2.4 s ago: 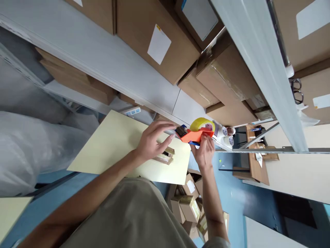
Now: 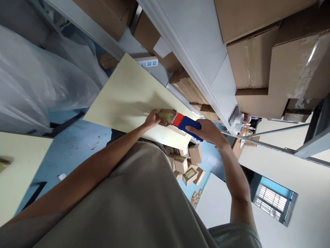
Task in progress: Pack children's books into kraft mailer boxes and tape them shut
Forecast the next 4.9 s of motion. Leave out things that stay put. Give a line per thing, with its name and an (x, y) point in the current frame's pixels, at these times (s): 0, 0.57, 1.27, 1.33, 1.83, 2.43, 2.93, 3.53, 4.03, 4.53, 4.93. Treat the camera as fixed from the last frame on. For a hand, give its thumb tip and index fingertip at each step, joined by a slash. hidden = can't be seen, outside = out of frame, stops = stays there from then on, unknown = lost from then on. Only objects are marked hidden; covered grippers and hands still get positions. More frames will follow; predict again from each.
orange and blue tape dispenser: (188, 125) (190, 128) (197, 132) (196, 132) (188, 132) (197, 143) (190, 140) (188, 136) (192, 136) (173, 158) (171, 166)
small kraft mailer box with white label: (167, 118) (174, 121) (177, 124) (177, 125) (179, 127) (179, 130) (178, 129) (178, 130) (180, 127) (177, 128) (177, 128)
left hand: (163, 118)/(160, 111) (174, 127)/(176, 111) (168, 122)/(173, 115) (167, 122)/(173, 116) (170, 119)/(167, 116) (169, 120)/(167, 118) (170, 120)/(167, 118) (170, 122)/(166, 122) (169, 125)/(165, 122) (168, 161)/(168, 157) (168, 172)/(169, 167)
right hand: (183, 126)/(196, 133) (186, 129)/(198, 134) (193, 133)/(200, 135) (192, 133)/(198, 135) (187, 133)/(188, 131) (196, 145)/(196, 144) (188, 141)/(189, 139) (187, 138)/(187, 139) (195, 137)/(187, 135) (172, 163)/(175, 155) (169, 172)/(170, 166)

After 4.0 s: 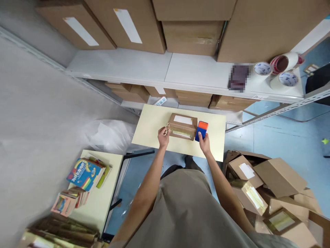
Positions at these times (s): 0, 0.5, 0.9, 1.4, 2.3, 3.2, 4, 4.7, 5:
orange and blue tape dispenser: (202, 131) (196, 167) (198, 178) (206, 170) (215, 144) (211, 149) (205, 151) (209, 150) (219, 141)
small kraft mailer box with white label: (183, 127) (180, 129) (180, 129) (180, 129) (180, 129) (180, 129) hidden hidden (192, 130)
left hand: (169, 129)/(168, 127) (180, 165)/(181, 161) (183, 180)/(184, 173) (197, 170)/(195, 172) (184, 142)/(184, 143) (181, 139)/(179, 138) unknown
right hand: (201, 130)/(200, 134) (195, 172)/(200, 164) (196, 187)/(200, 179) (207, 178)/(206, 169) (216, 150)/(219, 142) (209, 154)/(213, 149) (204, 157)/(205, 151) (212, 156)/(209, 152) (220, 146)/(218, 142)

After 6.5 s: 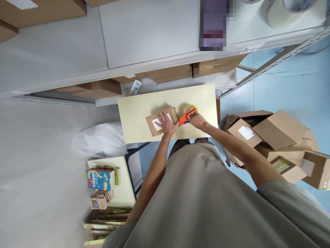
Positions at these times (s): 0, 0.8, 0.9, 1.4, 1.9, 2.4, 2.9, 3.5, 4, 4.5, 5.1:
orange and blue tape dispenser: (188, 115) (191, 125) (194, 121) (175, 119) (177, 115) (149, 38) (148, 32) stops
small kraft mailer box with white label: (162, 121) (149, 119) (149, 118) (144, 119) (138, 123) (17, 207) (17, 207) (115, 147) (151, 132) (161, 126) (186, 135)
left hand: (177, 123)/(163, 110) (163, 129)/(166, 122) (163, 129)/(166, 122) (162, 128)/(166, 122) (161, 128)/(164, 122) (137, 77)/(128, 49) (134, 96)/(141, 91) (148, 107)/(146, 106) (164, 120)/(163, 123) (166, 118)/(167, 121) (176, 128)/(174, 130)
right hand: (191, 119)/(188, 115) (189, 129)/(188, 125) (190, 127)/(192, 122) (169, 124)/(174, 120) (171, 119)/(176, 121) (135, 60)/(143, 44) (147, 77)/(148, 75) (158, 119)/(160, 128) (186, 118)/(189, 122) (185, 119)/(192, 127) (200, 134)/(202, 144)

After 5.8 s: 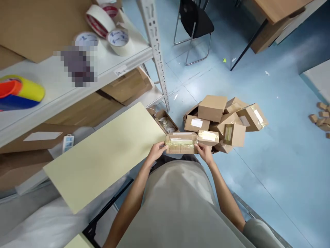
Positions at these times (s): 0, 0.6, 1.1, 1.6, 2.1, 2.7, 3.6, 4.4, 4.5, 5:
small kraft mailer box with white label: (181, 143) (204, 147) (219, 128) (180, 113) (180, 113) (180, 113) (180, 113) (177, 114) (178, 114) (173, 112)
left hand: (169, 146)/(169, 145) (202, 146)/(201, 149) (216, 133)/(216, 130) unknown
right hand: (195, 144)/(199, 152) (227, 142)/(223, 143) (244, 133)/(241, 131) (237, 136)/(234, 137) (223, 134)/(221, 134) (212, 138)/(211, 137) (187, 121)/(190, 113) (181, 112)/(182, 111) (182, 112)/(182, 111) (177, 108)/(177, 109)

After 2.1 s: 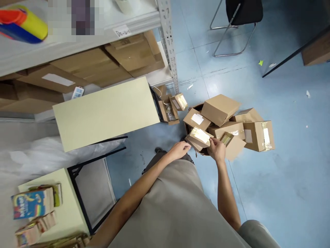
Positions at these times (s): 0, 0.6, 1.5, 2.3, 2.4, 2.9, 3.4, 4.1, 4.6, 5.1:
small kraft mailer box with white label: (179, 103) (179, 103) (179, 103) (183, 104) (184, 105) (180, 101) (185, 103) (225, 126) (236, 123) (236, 123)
left hand: (190, 148)/(192, 150) (184, 147)/(186, 149) (173, 116)/(175, 116) (182, 106)/(181, 107) (182, 105)/(181, 107) (179, 101)/(179, 102) (178, 101)/(179, 103) (224, 132)/(221, 130) (212, 144)/(209, 138) (118, 192)/(119, 187)
right hand: (210, 139)/(209, 138) (196, 138)/(197, 137) (181, 112)/(188, 106) (187, 104)/(188, 103) (188, 104)/(189, 103) (184, 99)/(185, 99) (185, 95)/(187, 92) (237, 135)/(242, 126) (222, 151)/(220, 143) (124, 181)/(126, 172)

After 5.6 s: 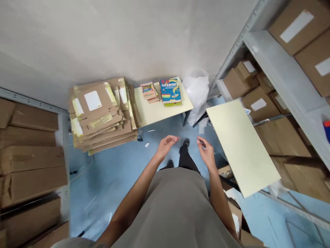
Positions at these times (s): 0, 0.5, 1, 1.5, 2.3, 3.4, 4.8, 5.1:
small pink children's book: (148, 90) (148, 90) (148, 90) (146, 90) (166, 92) (260, 112) (270, 107) (266, 107)
left hand: (178, 138)/(177, 140) (170, 102)/(167, 104) (147, 92)/(145, 95) (144, 95)/(141, 98) (165, 89)/(165, 90) (259, 110)/(250, 114) (269, 106)/(264, 108) (264, 112)/(263, 111)
right hand: (198, 141)/(196, 137) (189, 98)/(186, 100) (173, 88)/(172, 91) (151, 92)/(151, 93) (171, 92)/(171, 93) (267, 115)/(260, 119) (272, 109)/(269, 110) (272, 108)/(263, 109)

